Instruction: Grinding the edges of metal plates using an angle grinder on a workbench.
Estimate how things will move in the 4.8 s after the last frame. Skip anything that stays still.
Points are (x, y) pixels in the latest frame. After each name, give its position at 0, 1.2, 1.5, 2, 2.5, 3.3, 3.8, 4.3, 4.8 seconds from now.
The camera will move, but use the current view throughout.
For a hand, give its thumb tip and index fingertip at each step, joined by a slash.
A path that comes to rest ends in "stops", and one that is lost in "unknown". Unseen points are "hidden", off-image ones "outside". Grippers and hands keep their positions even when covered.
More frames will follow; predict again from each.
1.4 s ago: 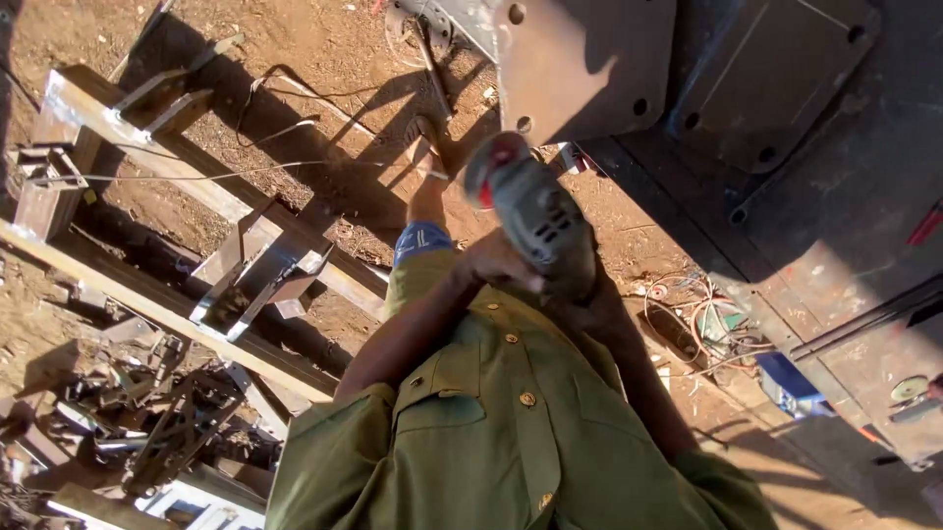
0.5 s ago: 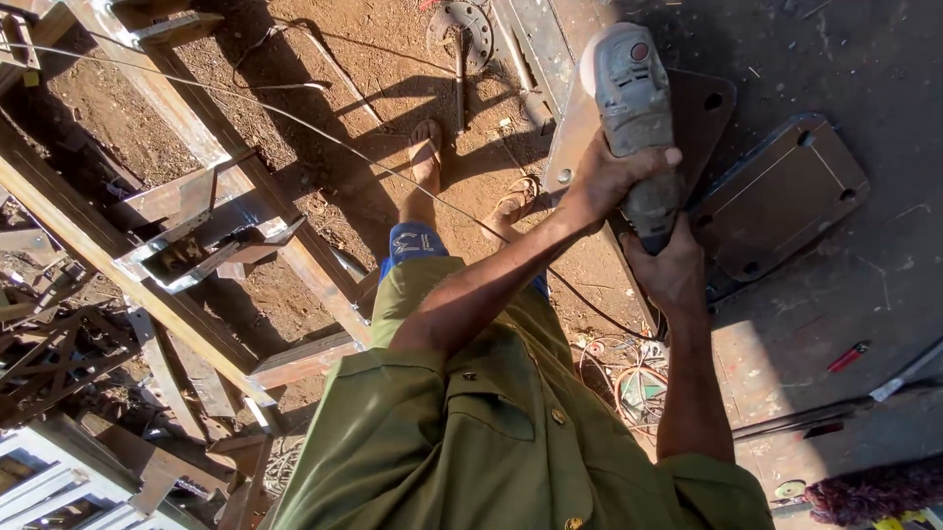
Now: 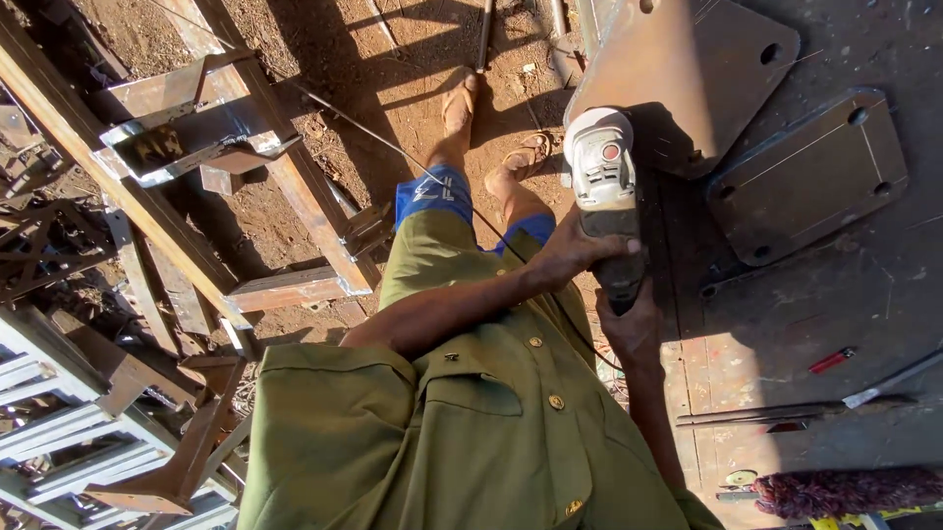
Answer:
grey corded angle grinder: (607, 203) (662, 231) (774, 130) (733, 174) (682, 249) (683, 268) (728, 299) (845, 274) (905, 255)
left hand: (640, 250)/(627, 205) (718, 286)/(676, 235) (828, 193)/(791, 160) (791, 222)/(754, 184) (695, 303)/(693, 266) (696, 318)/(694, 275) (737, 346)/(726, 303) (892, 331)/(852, 293) outside/(904, 290)
right hand: (600, 292)/(629, 283) (582, 296)/(593, 303) (668, 221)/(679, 228) (637, 254)/(639, 267) (600, 297)/(610, 305) (599, 304)/(608, 311) (623, 320)/(627, 326) (733, 297)/(727, 310) (787, 286)/(764, 295)

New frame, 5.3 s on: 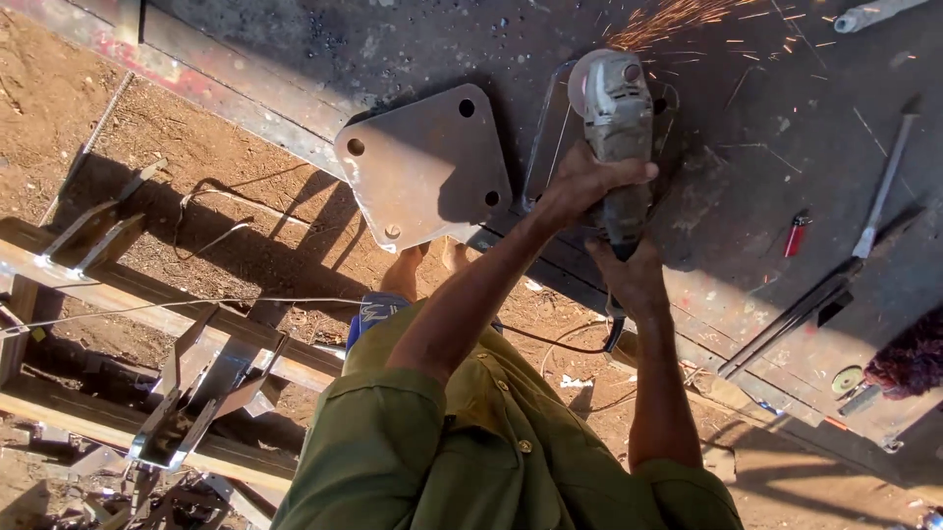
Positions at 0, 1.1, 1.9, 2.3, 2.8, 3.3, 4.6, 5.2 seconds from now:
grey corded angle grinder: (620, 144) (589, 216) (663, 228) (567, 321) (408, 405) (269, 256) (268, 168) (286, 211)
plain square steel plate with four holes: (424, 168) (424, 168) (429, 165) (441, 145) (422, 150) stops
left hand: (663, 169)/(648, 163) (392, 221)/(366, 215) (376, 225)/(377, 227) (413, 148)/(429, 126) (411, 206)/(438, 204) (254, 232)/(258, 229) (223, 229)/(275, 197) (245, 247)/(288, 226)
right hand: (598, 230)/(626, 221) (545, 295)/(553, 294) (571, 252)/(594, 266) (484, 292)/(500, 293) (326, 366)/(334, 365) (170, 274)/(175, 269) (187, 79)/(191, 86) (198, 133)/(213, 135)

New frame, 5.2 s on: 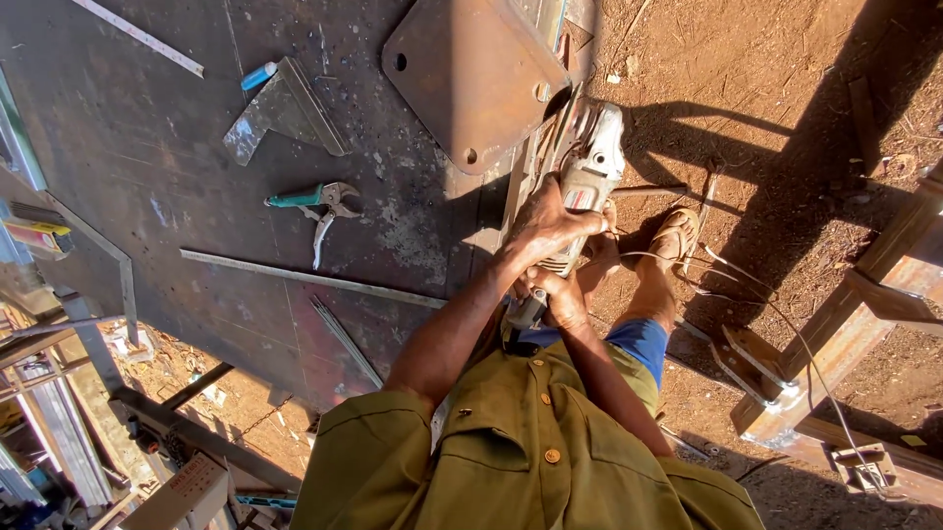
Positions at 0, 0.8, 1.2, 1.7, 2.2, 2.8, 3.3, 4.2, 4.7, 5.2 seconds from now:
grey corded angle grinder: (578, 199) (635, 183) (671, 163) (621, 180) (599, 212) (728, 217) (615, 242) (593, 195) (585, 192) (574, 241)
plain square steel plate with four holes: (473, 77) (473, 77) (473, 77) (473, 77) (473, 77) (480, 101) (470, 111) stops
left hand: (602, 234)/(590, 194) (682, 184)/(659, 175) (743, 118)/(685, 130) (668, 201)/(632, 187) (463, 137)/(457, 129) (432, 76)/(390, 71) (567, 268)/(558, 240) (614, 239)/(593, 199) (593, 229)/(585, 187) (600, 242)/(595, 216)
right hand: (522, 270)/(527, 260) (624, 278)/(620, 267) (681, 260)/(671, 245) (612, 278)/(614, 267) (572, 292)/(581, 270) (646, 292)/(653, 290) (589, 318)/(592, 309) (575, 308)/(586, 290) (577, 288)/(587, 272) (542, 300)/(562, 296)

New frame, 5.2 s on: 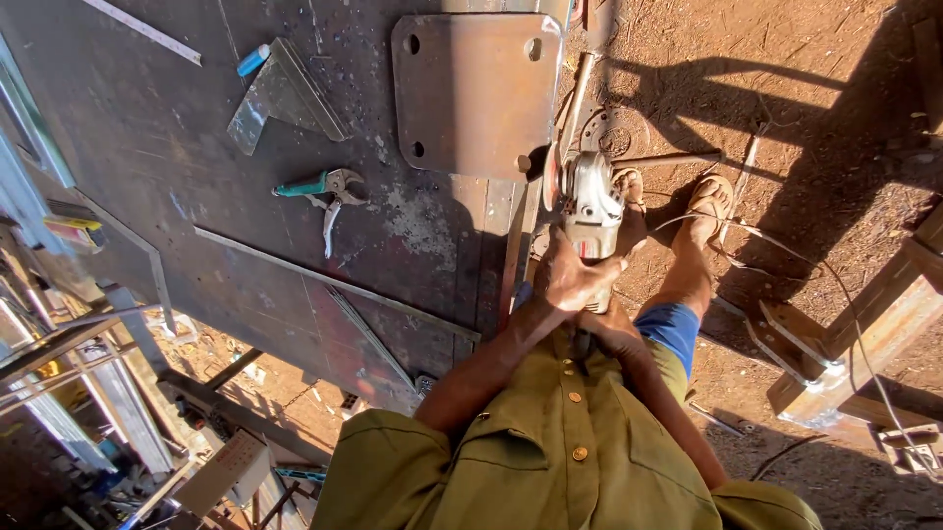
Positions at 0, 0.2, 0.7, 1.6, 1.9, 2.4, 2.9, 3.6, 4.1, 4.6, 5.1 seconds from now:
grey corded angle grinder: (591, 233) (606, 186) (610, 203) (606, 183) (606, 223) (617, 252) (829, 243) (653, 238) (608, 203) (670, 311) (786, 303)
plain square steel plate with four holes: (474, 97) (474, 97) (474, 97) (474, 97) (474, 97) (474, 97) (475, 103) (479, 170) (486, 170) (486, 170) (460, 143)
left hand: (615, 238)/(611, 209) (640, 228)/(603, 196) (639, 195)/(612, 181) (625, 195)/(598, 196) (613, 218)/(600, 233) (564, 221)/(563, 228) (472, 105)/(412, 43) (471, 224)/(428, 209) (572, 225)/(629, 224) (581, 330)/(589, 317) (567, 172)/(535, 107)
right hand: (559, 294)/(581, 288) (574, 293)/(578, 269) (585, 284)/(586, 269) (599, 292)/(595, 269) (604, 316)/(605, 297) (601, 334)/(602, 320) (731, 313)/(741, 313) (628, 325)/(633, 315) (601, 310)/(601, 287) (665, 393)/(670, 377) (719, 388)/(720, 383)

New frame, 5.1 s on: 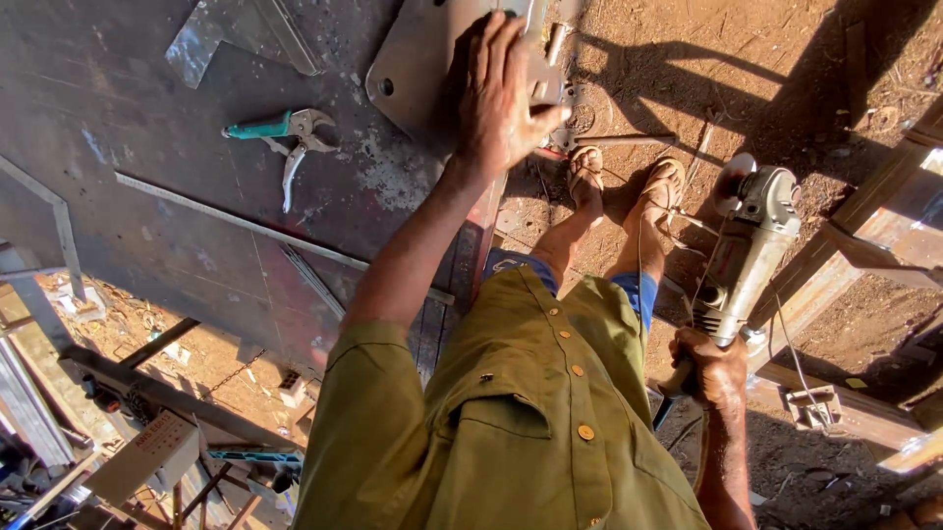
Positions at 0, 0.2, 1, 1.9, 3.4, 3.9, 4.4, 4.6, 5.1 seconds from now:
grey corded angle grinder: (744, 258) (708, 229) (623, 99) (657, 183) (679, 165) (757, 245) (747, 245) (708, 225) (591, 198)
plain square steel plate with four holes: (457, 77) (463, 68) (463, 68) (474, 42) (472, 61) (471, 54) (450, 51) (444, 79) (447, 87)
left hand: (561, 119)/(542, 43) (566, 166)/(544, 127) (644, 141)/(621, 124) (491, 84)/(474, 56) (654, 179)/(706, 169) (539, 72)/(545, 7) (473, 15)/outside (433, 48)/(388, 10) (564, 200)/(618, 215)
right hand: (681, 334)/(681, 330) (656, 321)/(658, 310) (638, 225)/(628, 203) (625, 286)/(622, 277) (728, 277)/(717, 253) (714, 327)/(718, 333) (681, 332)/(677, 324) (651, 318)/(654, 316) (578, 298)/(580, 281)

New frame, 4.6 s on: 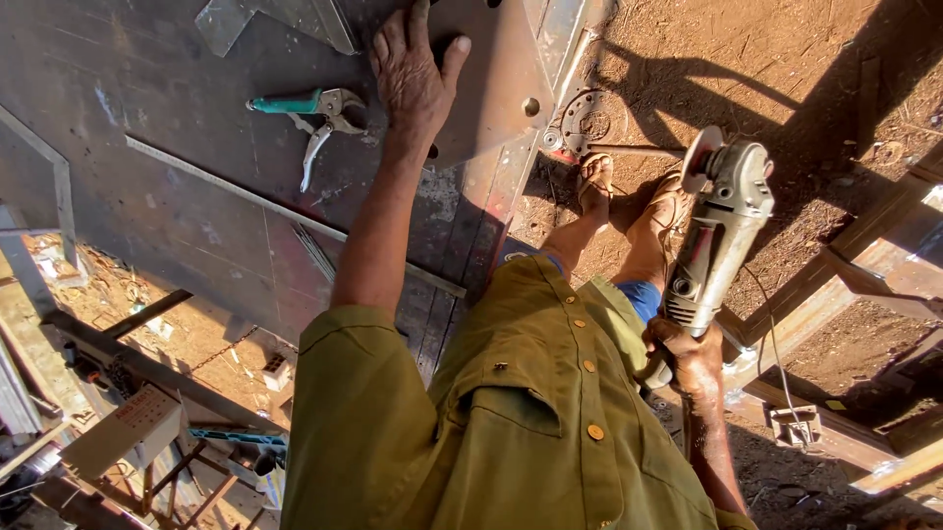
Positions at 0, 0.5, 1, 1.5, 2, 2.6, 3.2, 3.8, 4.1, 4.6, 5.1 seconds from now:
grey corded angle grinder: (718, 238) (603, 203) (606, 231) (592, 203) (738, 262) (606, 219) (609, 165) (580, 219) (576, 201) (599, 181) (597, 183)
plain square steel plate with four holes: (464, 74) (467, 82) (467, 82) (467, 82) (472, 77) (472, 109) stops
left hand: (461, 41)/outside (576, 204)/(628, 222) (586, 232)/(619, 225) (579, 240)/(558, 190) (442, 67)/(419, 31) (556, 239)/(542, 201) (619, 203)/(597, 161) (607, 254)/(587, 202) (595, 229)/(579, 168) (580, 178)/(573, 178) (570, 194)/(585, 208)
right hand: (656, 326)/(658, 324) (583, 302)/(585, 285) (601, 329)/(602, 301) (575, 308)/(588, 278) (665, 334)/(658, 331) (588, 289)/(594, 277) (589, 279)/(591, 249) (546, 311)/(549, 310) (553, 275)/(557, 283) (597, 239)/(584, 229) (570, 283)/(577, 271)

